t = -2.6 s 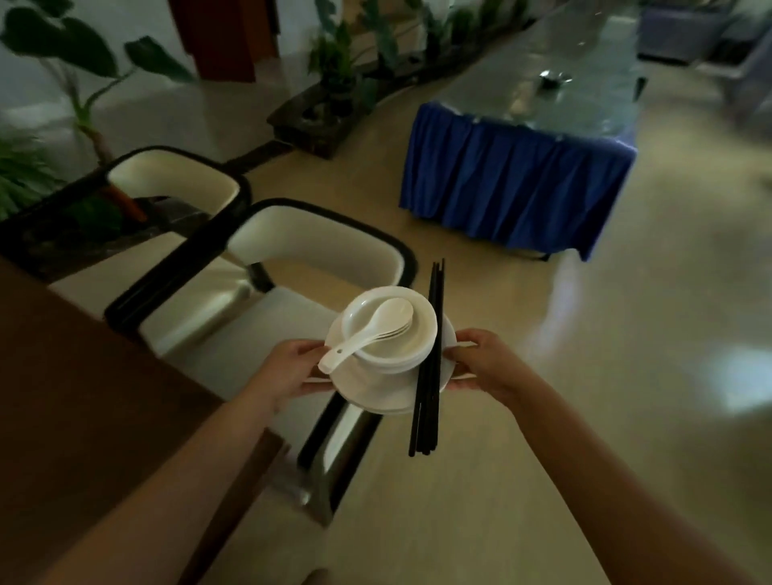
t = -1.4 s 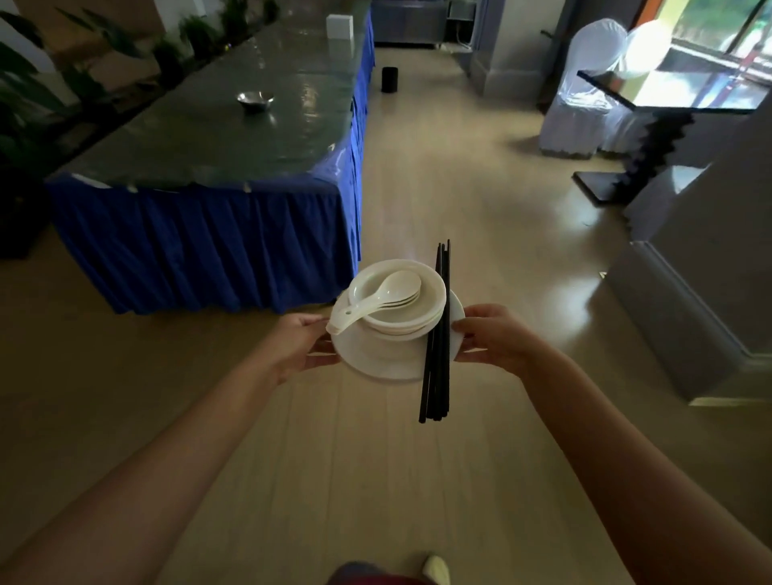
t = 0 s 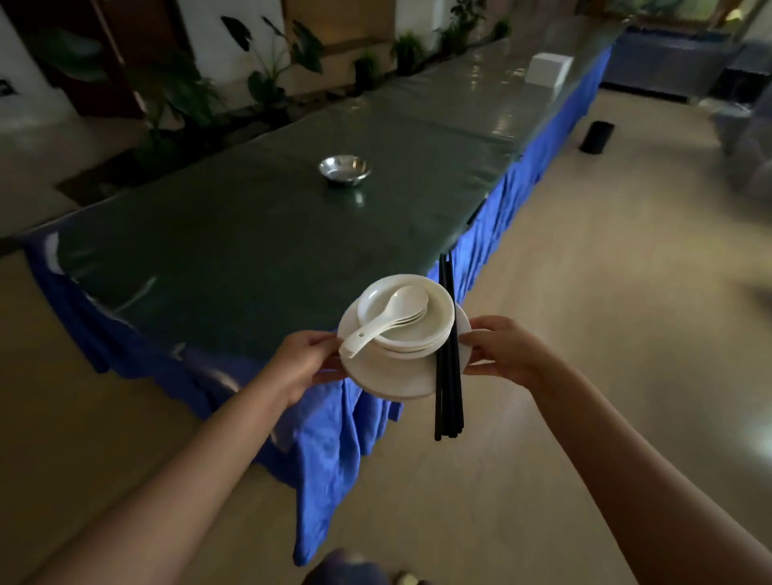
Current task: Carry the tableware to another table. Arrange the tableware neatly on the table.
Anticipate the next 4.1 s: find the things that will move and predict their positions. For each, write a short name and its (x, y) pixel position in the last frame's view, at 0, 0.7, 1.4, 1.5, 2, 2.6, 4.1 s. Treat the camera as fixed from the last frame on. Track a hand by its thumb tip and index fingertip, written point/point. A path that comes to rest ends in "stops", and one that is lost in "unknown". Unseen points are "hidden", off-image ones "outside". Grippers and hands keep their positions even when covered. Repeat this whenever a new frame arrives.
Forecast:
stack of white plates: (403, 346) (370, 230) (334, 231) (330, 233) (329, 239) stops
stack of small white bowls: (405, 315) (369, 194) (332, 206) stops
stack of white soup spoons: (388, 317) (364, 195) (330, 207) (327, 210) (327, 216) stops
bundle of black chopsticks: (448, 350) (395, 212) (348, 213) (344, 215) (343, 220) (342, 222) (184, 267)
left hand: (342, 339)/(354, 338) (338, 224)/(343, 222) (316, 233)/(313, 236) (313, 235)/(310, 237) (312, 242)/(309, 243) (354, 242)/(359, 237) (197, 290)/(203, 278)
right hand: (458, 335)/(451, 330) (399, 212)/(393, 208) (351, 212)/(346, 214) (349, 215)/(343, 217) (350, 219)/(345, 220) (319, 202)/(319, 204) (160, 252)/(159, 248)

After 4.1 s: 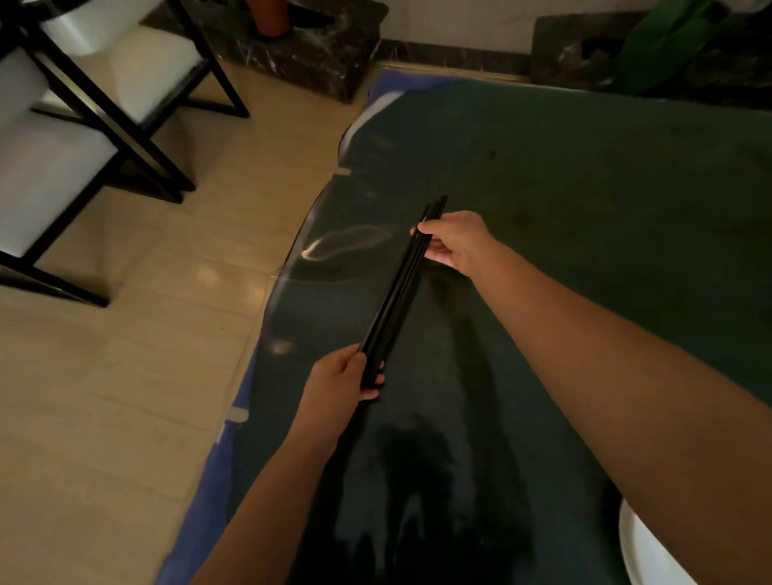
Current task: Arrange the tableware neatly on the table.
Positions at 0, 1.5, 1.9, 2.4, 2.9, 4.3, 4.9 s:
stack of white soup spoons: outside outside outside outside outside (486, 301) (486, 301)
left hand: (359, 354)/(378, 356) (384, 389)/(366, 343) (469, 420)/(454, 367) outside outside (554, 396)/(530, 348) outside
right hand: (416, 233)/(420, 227) (403, 264)/(410, 266) (501, 329)/(490, 309) outside outside (615, 315)/(605, 292) outside

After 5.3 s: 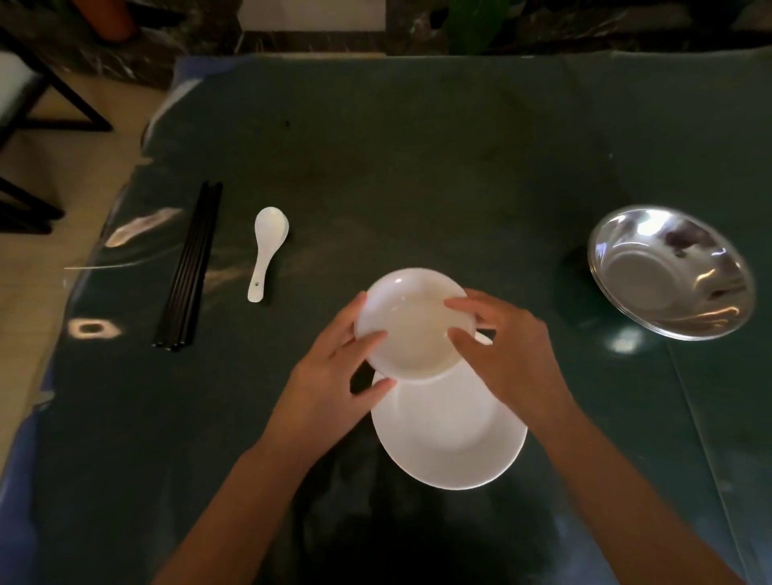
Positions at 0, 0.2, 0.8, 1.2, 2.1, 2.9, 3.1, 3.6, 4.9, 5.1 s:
stack of white plates: (449, 413) (449, 413) (449, 413) (449, 413) (482, 301) (482, 277) (479, 279) (478, 273) (471, 239) (471, 239)
stack of small white bowls: (415, 324) (370, 271) (352, 250) (351, 251) (351, 251) (351, 251) (351, 251) (351, 251) (340, 236) (331, 232)
left hand: (385, 380)/(379, 335) (350, 324)/(341, 287) (335, 293)/(327, 252) (372, 386)/(364, 364) (426, 315)/(436, 301) (465, 349)/(472, 312) (457, 345)/(471, 318) (461, 336)/(473, 312) (301, 250)/(312, 251) (296, 251)/(307, 251)
right hand: (446, 325)/(436, 297) (403, 270)/(395, 246) (383, 248)/(375, 231) (501, 365)/(503, 337) (546, 327)/(536, 306) (518, 341)/(513, 308) (520, 336)/(513, 318) (519, 331)/(513, 312) (378, 257)/(376, 257) (372, 253)/(371, 249)

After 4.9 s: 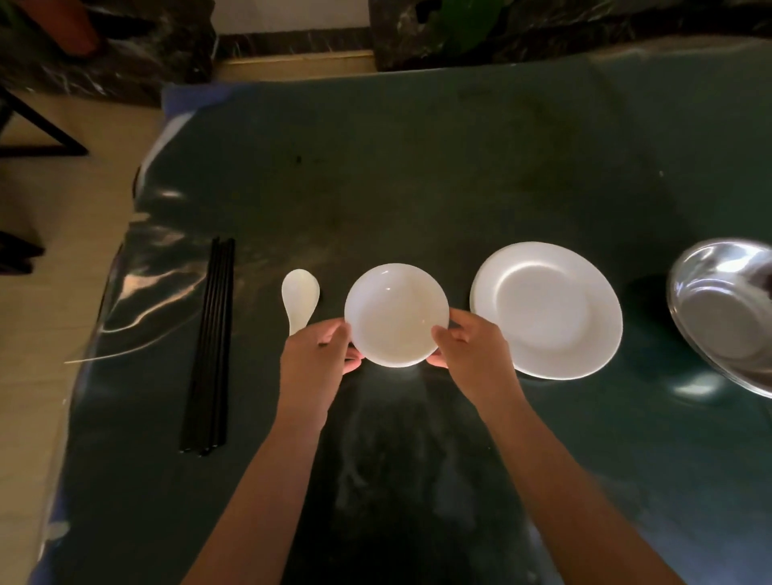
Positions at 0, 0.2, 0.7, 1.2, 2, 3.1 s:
stack of small white bowls: (396, 315) (384, 311) (351, 301) stops
stack of white soup spoons: (299, 308) (299, 308) (299, 308) (289, 308) (257, 315) (257, 315)
bundle of black chopsticks: (211, 346) (211, 346) (211, 346) (211, 346) (215, 333) (245, 334)
left hand: (344, 326)/(360, 330) (337, 326)/(352, 328) (304, 385)/(293, 343) (289, 378)/(287, 340) (231, 397)/(193, 368) (252, 433)/(261, 411)
right hand: (431, 325)/(429, 325) (424, 319)/(421, 314) (353, 258)/(349, 230) (306, 270)/(300, 273) (203, 258)/(217, 225) (231, 256)/(238, 230)

